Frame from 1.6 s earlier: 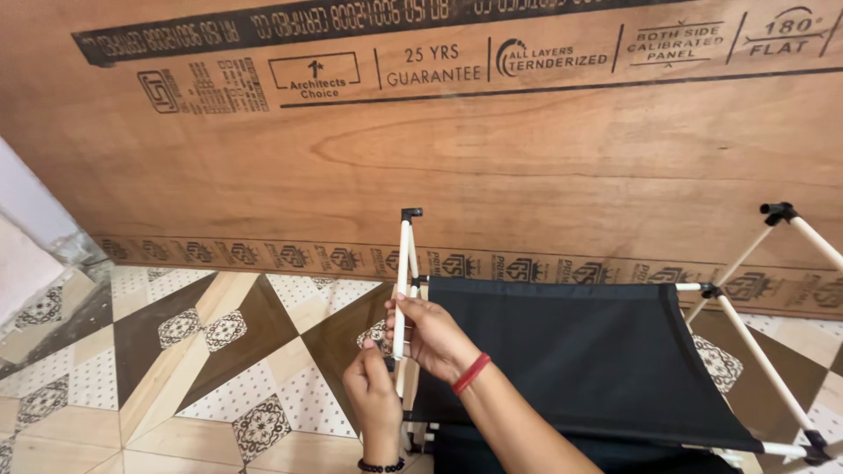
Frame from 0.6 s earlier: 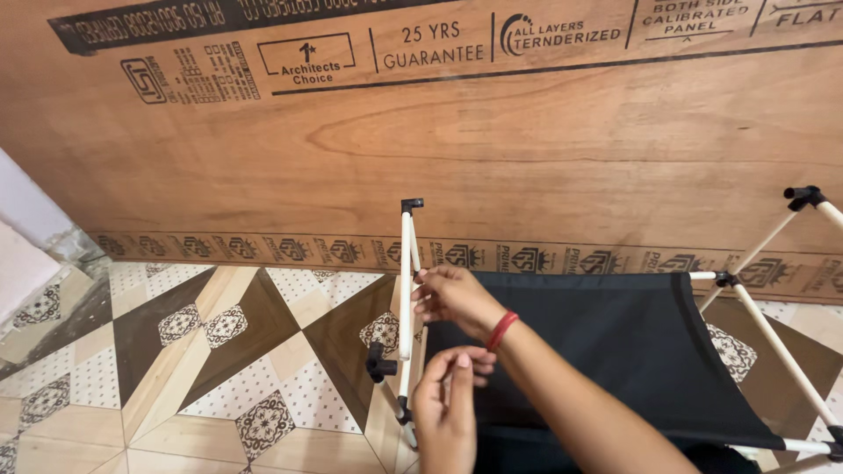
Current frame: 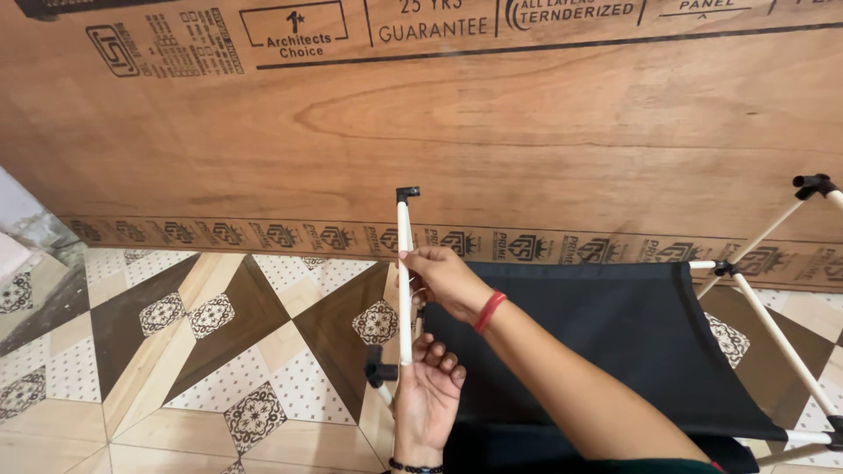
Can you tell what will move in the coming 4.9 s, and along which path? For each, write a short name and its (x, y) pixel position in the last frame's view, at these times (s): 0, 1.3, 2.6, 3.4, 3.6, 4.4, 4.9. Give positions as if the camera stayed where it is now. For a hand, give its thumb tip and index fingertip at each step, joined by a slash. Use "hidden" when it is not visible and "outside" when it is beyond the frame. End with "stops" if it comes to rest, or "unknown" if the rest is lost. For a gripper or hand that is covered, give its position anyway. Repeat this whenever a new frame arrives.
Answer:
white plastic rod: (404, 283) (405, 311) (416, 305) (415, 311) (415, 312) (403, 314) (416, 313)
left hand: (408, 346)/(430, 340) (397, 334)/(418, 355) (411, 324)/(420, 341) (423, 326)/(438, 345) (418, 329)/(435, 348) (395, 332)/(404, 357) (423, 331)/(439, 348)
right hand: (400, 253)/(401, 270) (407, 222)/(403, 207) (410, 225)/(403, 207) (408, 226)/(404, 210) stops

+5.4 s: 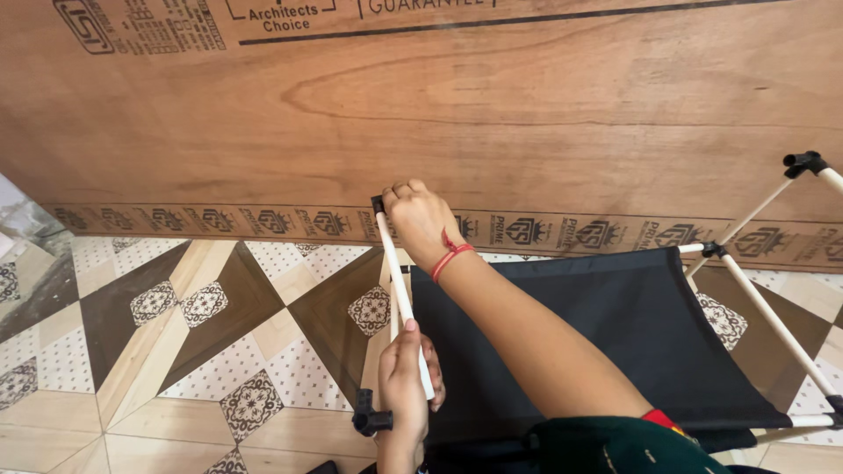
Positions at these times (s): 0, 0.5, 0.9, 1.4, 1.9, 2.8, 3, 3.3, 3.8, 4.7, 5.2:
white plastic rod: (404, 304) (395, 310) (405, 310) (412, 309) (409, 309) (417, 329) (425, 341) (434, 341) (488, 334) (581, 462) hidden
left hand: (406, 322)/(428, 356) (387, 333)/(407, 366) (400, 333)/(429, 351) (434, 335)/(428, 357) (422, 330)/(437, 355) (423, 361)/(449, 385) (431, 376)/(455, 399) (447, 379)/(468, 401) (501, 392)/(520, 396) (488, 434)/(491, 373) (484, 434)/(492, 372)
right hand: (396, 212)/(390, 195) (397, 213)/(391, 201) (395, 214)/(389, 201) (390, 222)/(393, 204) (388, 220)/(392, 203) (396, 222)/(392, 196) (402, 219)/(390, 191) (418, 223)/(393, 188) (522, 350)/(496, 339) outside/(581, 457) (580, 460)/(570, 452)

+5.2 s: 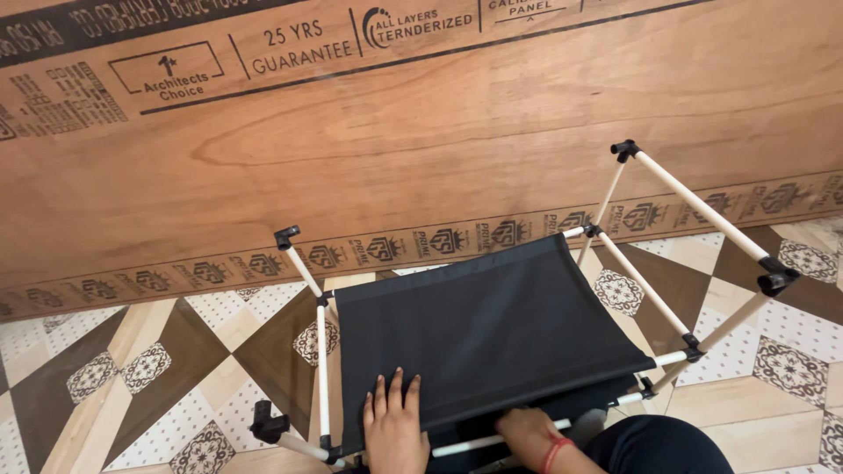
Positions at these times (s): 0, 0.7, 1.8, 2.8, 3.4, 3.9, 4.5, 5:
white plastic rod: (701, 205) (701, 205) (701, 205) (693, 211) (690, 212) (686, 213) stops
left hand: (417, 433)/(416, 374) (444, 420)/(446, 373) (469, 411)/(458, 370) (725, 404)/(714, 370) (761, 280)/(751, 303) (767, 283)/(762, 300) stops
right hand: (521, 441)/(512, 436) (496, 467)/(498, 447) (755, 320)/(753, 302) (704, 212)/(683, 221) (688, 208)/(670, 217) (682, 207)/(686, 223) (676, 204)/(680, 229) (674, 202)/(674, 231)

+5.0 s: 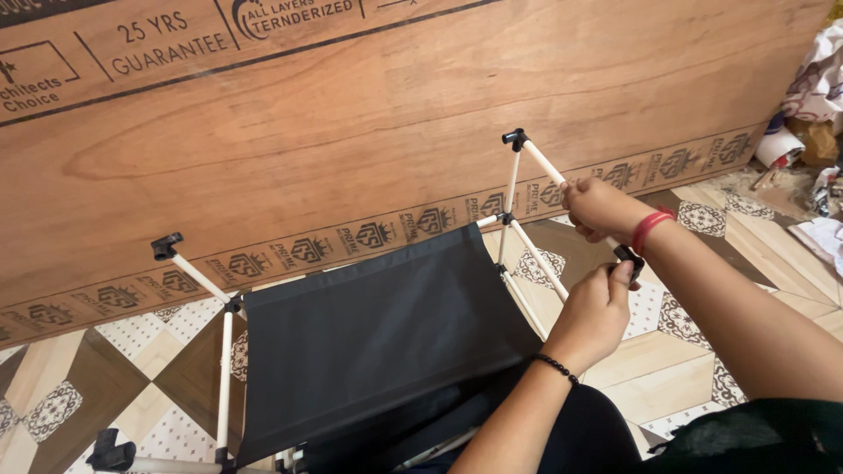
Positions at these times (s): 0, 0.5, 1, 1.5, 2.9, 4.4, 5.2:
left hand: (626, 264)/(629, 281) (627, 263)/(629, 280) (628, 262)/(630, 279) (626, 261)/(629, 280) (625, 262)/(629, 288) (611, 276)/(613, 277) (620, 261)/(629, 279)
right hand: (561, 184)/(564, 212) (564, 185)/(568, 207) (565, 183)/(567, 207) (563, 184)/(566, 207) (545, 177)/(553, 199) (581, 221)/(583, 208) (560, 200)/(575, 220)

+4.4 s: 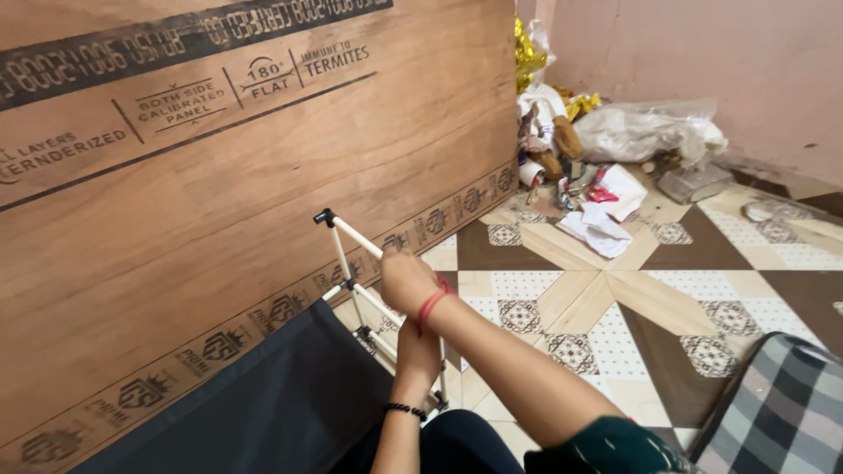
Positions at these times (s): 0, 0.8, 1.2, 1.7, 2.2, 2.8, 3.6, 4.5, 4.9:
white plastic rod: (382, 255) (377, 258) (374, 258) (379, 258) (379, 256) (381, 253) (388, 263) (395, 270) (389, 265)
left hand: (431, 308)/(437, 308) (421, 297)/(439, 307) (421, 299)/(440, 309) (423, 299)/(440, 313) (422, 300)/(438, 309) (424, 295)/(441, 306) (325, 222)/(348, 230) stops
right hand: (393, 273)/(392, 262) (369, 263)/(387, 275) (372, 264)/(369, 271) (375, 265)/(384, 269) (372, 263)/(385, 261) (363, 249)/(381, 267) (355, 246)/(350, 258) (377, 261)/(379, 260) (357, 238)/(353, 261)

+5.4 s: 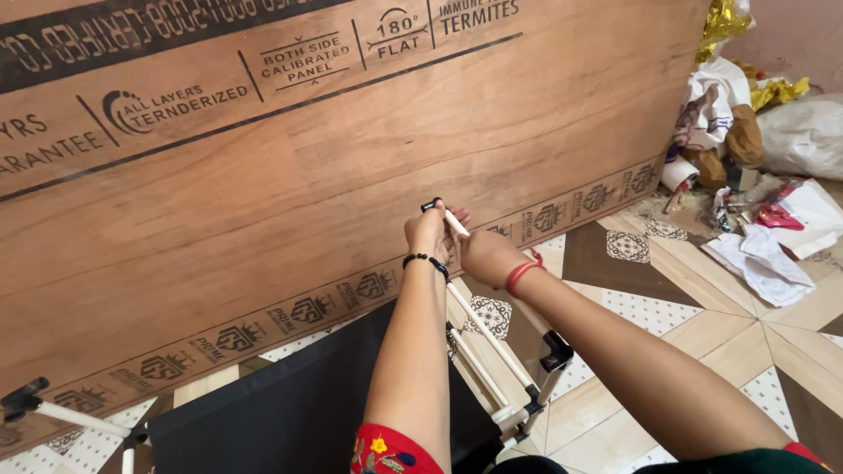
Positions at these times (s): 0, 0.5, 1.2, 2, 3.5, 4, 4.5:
white plastic rod: (495, 271) (491, 272) (487, 265) (491, 266) (481, 258) stops
left hand: (440, 201)/(452, 210) (429, 199)/(445, 207) (445, 227)/(455, 228) (544, 306)/(562, 309) (546, 304)/(561, 321) (553, 309)/(564, 318) (555, 311)/(566, 319)
right hand: (462, 241)/(471, 265) (461, 243)/(472, 265) (466, 262)/(482, 272) (503, 259)/(513, 266) (471, 262)/(489, 284) (473, 261)/(488, 277) (475, 253)/(491, 275)

